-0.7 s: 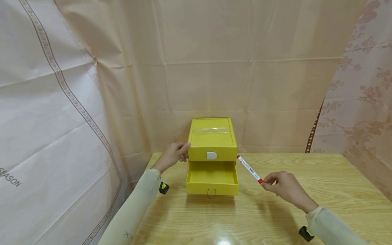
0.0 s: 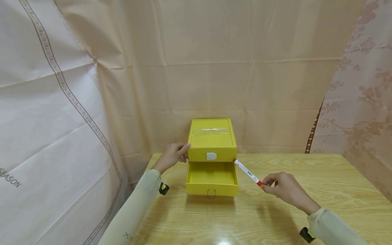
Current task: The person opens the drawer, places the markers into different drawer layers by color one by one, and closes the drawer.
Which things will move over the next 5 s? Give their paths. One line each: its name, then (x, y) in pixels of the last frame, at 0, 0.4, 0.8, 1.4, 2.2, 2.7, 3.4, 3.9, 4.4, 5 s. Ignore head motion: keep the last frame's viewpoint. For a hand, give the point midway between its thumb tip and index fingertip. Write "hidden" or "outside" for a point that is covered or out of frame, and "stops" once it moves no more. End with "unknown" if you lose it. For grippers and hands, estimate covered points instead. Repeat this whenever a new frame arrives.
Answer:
white marker with red cap: (248, 173) (238, 170) (228, 168) (216, 169) (211, 174) (211, 181) hidden hidden hidden hidden
right hand: (261, 187) (253, 183) (243, 180) (232, 179) (227, 181) (226, 181) (231, 181) (232, 190) (226, 201) (221, 198)

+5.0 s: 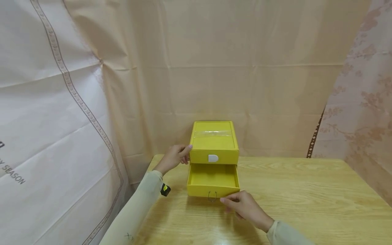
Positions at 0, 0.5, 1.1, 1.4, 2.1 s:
yellow drawer with wire loop handle: (213, 184) (213, 184) (213, 184) (213, 180) (214, 173)
right hand: (222, 200) (217, 198) (215, 196) (216, 191) (216, 177)

